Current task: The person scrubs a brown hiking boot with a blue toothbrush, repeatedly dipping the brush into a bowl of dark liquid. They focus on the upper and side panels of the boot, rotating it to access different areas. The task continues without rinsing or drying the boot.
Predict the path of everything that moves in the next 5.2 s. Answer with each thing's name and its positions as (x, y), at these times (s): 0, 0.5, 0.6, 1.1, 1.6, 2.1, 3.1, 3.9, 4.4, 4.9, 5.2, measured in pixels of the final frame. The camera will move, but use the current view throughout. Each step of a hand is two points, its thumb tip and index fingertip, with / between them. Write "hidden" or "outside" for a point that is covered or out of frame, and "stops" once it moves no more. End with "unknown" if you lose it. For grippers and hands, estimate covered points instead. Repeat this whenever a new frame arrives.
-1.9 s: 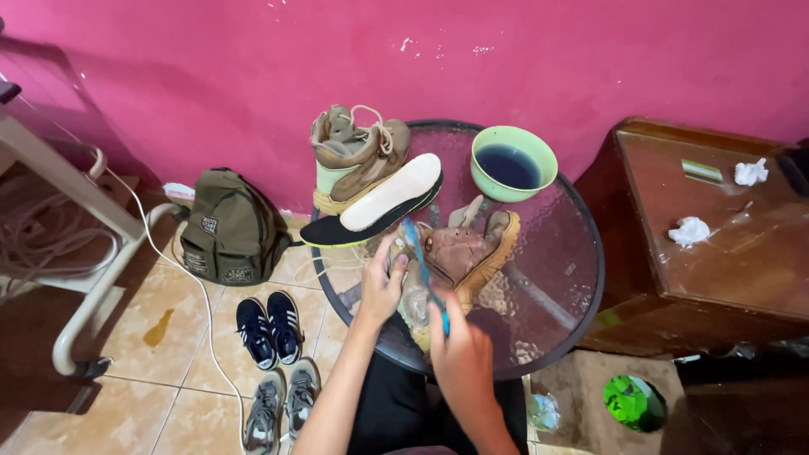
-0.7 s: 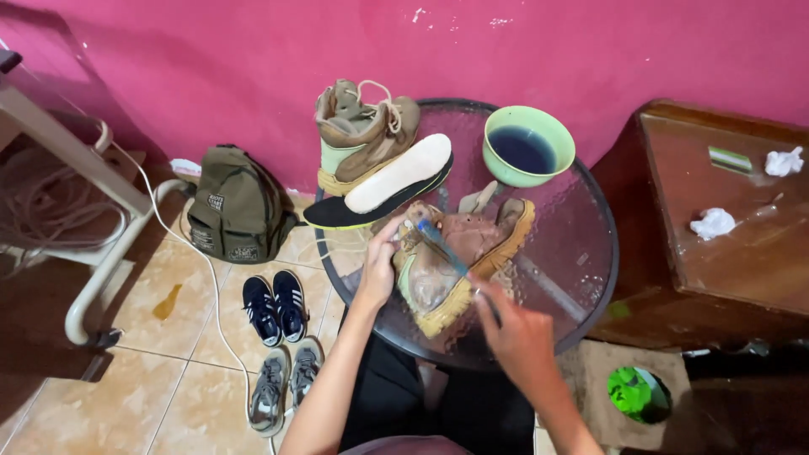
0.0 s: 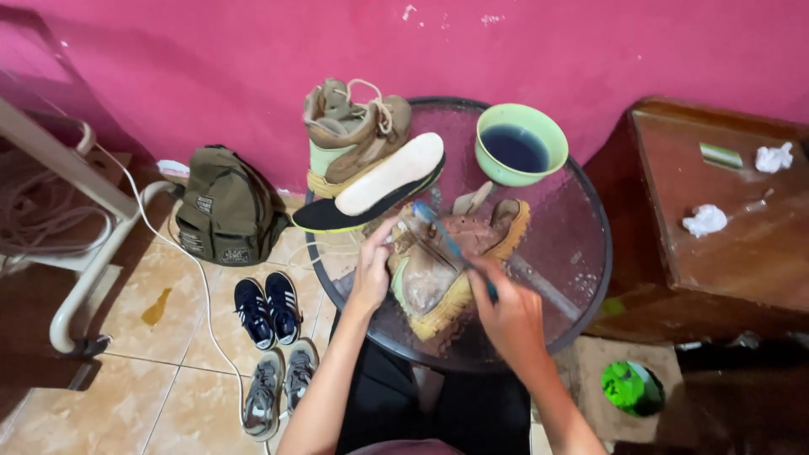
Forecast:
blue toothbrush: (458, 253) (460, 246) (444, 258) (451, 266) (440, 273) (464, 283) (555, 165) (557, 168) (555, 167) (552, 166) (556, 157)
brown unlaced hiking boot: (453, 257) (452, 256) (453, 254) (455, 254) (452, 252) (454, 253) (451, 253) (470, 223) (463, 203) (459, 193) (461, 190)
left hand: (387, 238)/(406, 216) (385, 244)/(400, 221) (383, 241)/(398, 218) (385, 242)/(399, 217) (385, 243)/(402, 215) (388, 242)/(405, 214) (407, 239)/(403, 237) (454, 259)/(449, 200) (443, 264)/(453, 234) (432, 259)/(444, 234) (437, 249)/(438, 201)
right hand: (472, 278)/(467, 257) (471, 271)/(468, 252) (460, 288)/(453, 266) (464, 299)/(456, 273) (456, 309)/(449, 286) (478, 317)/(473, 291) (564, 170)/(563, 167) (555, 181)/(567, 179) (558, 179)/(563, 176) (561, 176)/(564, 175) (567, 162)/(572, 165)

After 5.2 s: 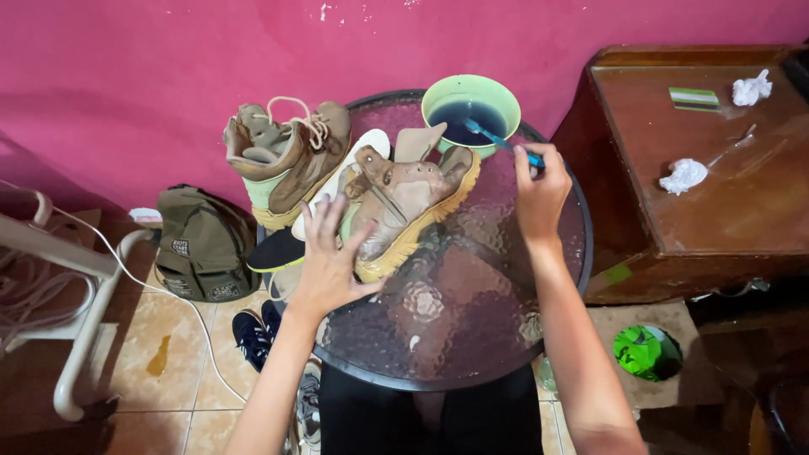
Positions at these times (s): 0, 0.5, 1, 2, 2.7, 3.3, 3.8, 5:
blue toothbrush: (504, 144) (498, 137) (493, 140) (506, 143) (417, 223) (412, 236) (425, 233) (427, 227)
brown unlaced hiking boot: (404, 202) (394, 200) (385, 193) (372, 204) (368, 196) (368, 202) (369, 201) (376, 203)
left hand: (393, 269)/(379, 221) (388, 281)/(380, 232) (382, 262)/(347, 206) (378, 265)/(326, 209) (376, 255)/(318, 201) (376, 259)/(318, 204) (376, 261)/(322, 205) (372, 264)/(331, 206)
right hand: (517, 147)/(523, 150) (508, 139)/(515, 143) (499, 156)/(508, 153) (528, 152)/(531, 149) (442, 247)/(438, 233) (428, 265)/(426, 255) (440, 261)/(439, 249) (448, 253)/(447, 241)

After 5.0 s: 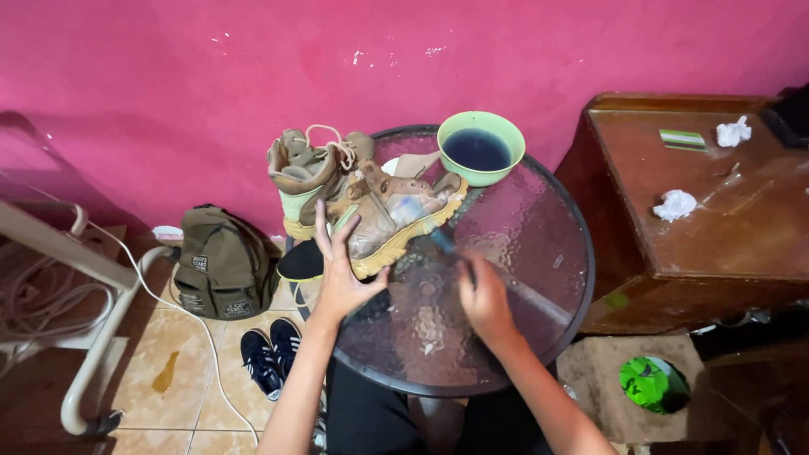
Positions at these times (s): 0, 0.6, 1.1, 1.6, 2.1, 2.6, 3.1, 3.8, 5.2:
blue toothbrush: (442, 241) (458, 228) (435, 254) (434, 265) (437, 259) (461, 239) (449, 247) (431, 250) (463, 247)
left hand: (392, 271)/(360, 216) (404, 272)/(359, 214) (399, 275)/(358, 211) (397, 275)/(354, 213) (390, 272)/(353, 216) (394, 273)/(353, 217) (383, 259)/(349, 224) (371, 249)/(357, 227) (362, 246)/(355, 229)
right hand: (461, 266)/(460, 255) (465, 262)/(470, 250) (457, 283)/(458, 270) (452, 286)/(450, 277) (457, 295)/(458, 286) (467, 268)/(470, 252) (463, 272)/(466, 259) (448, 276)/(450, 262) (484, 275)/(485, 254)

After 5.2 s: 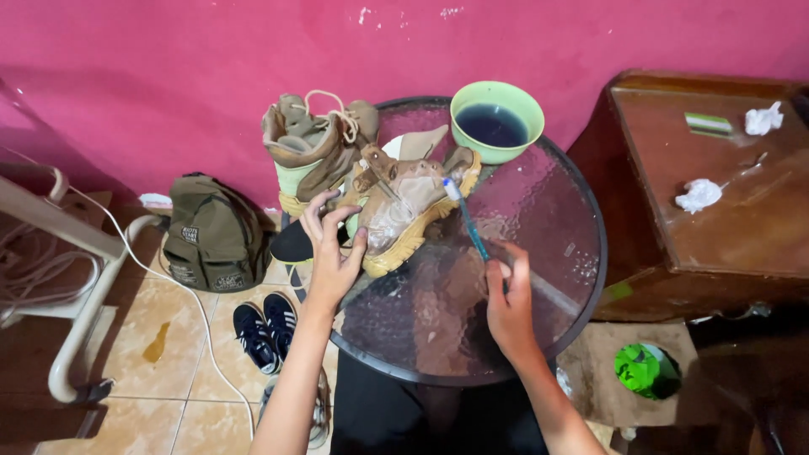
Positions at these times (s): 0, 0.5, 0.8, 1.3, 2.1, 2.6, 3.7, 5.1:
blue toothbrush: (473, 233) (493, 284) (507, 283) (535, 280) (450, 221) (449, 207) (457, 220) (472, 219)
left hand: (365, 228)/(359, 209) (363, 226)/(355, 208) (366, 230)/(352, 209) (367, 229)/(352, 208) (366, 229)/(352, 206) (365, 229)/(351, 205) (363, 229)/(348, 207) (358, 228)/(343, 207)
right hand: (494, 263)/(496, 241) (511, 331)/(497, 350) unknown

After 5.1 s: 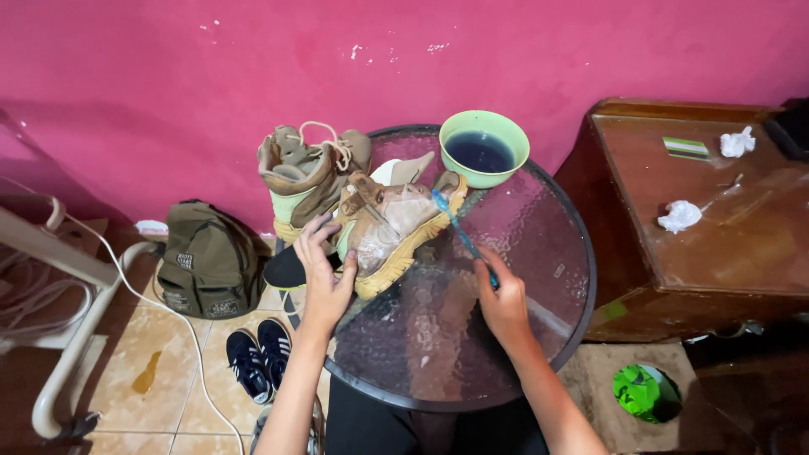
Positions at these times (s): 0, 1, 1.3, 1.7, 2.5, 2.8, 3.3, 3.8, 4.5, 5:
blue toothbrush: (465, 240) (452, 241) (454, 220) (426, 231) (428, 235) (440, 228) (445, 237) (429, 253) (431, 231) (430, 215)
right hand: (473, 267)/(470, 251) (470, 259)/(466, 245) (465, 250)/(458, 237) (448, 249)/(440, 234) (443, 252)/(437, 238) (453, 252)/(448, 236) (463, 261)/(461, 247) (448, 274)/(444, 259) (441, 259)/(437, 241) (437, 244)/(433, 227)

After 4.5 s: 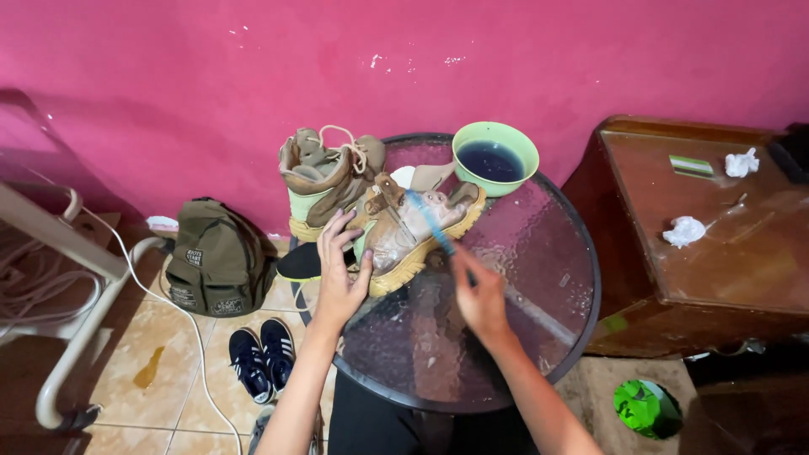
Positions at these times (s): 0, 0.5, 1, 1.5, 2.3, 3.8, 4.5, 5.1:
blue toothbrush: (441, 238) (441, 223) (432, 253) (430, 251) (411, 219) (442, 246) (437, 231) (440, 249)
right hand: (450, 266)/(447, 248) (447, 251)/(443, 234) (445, 276)/(438, 258) (443, 278)/(435, 258) (425, 253)/(420, 233) (452, 276)/(446, 248) (438, 257)/(438, 234) (456, 276)/(455, 258)

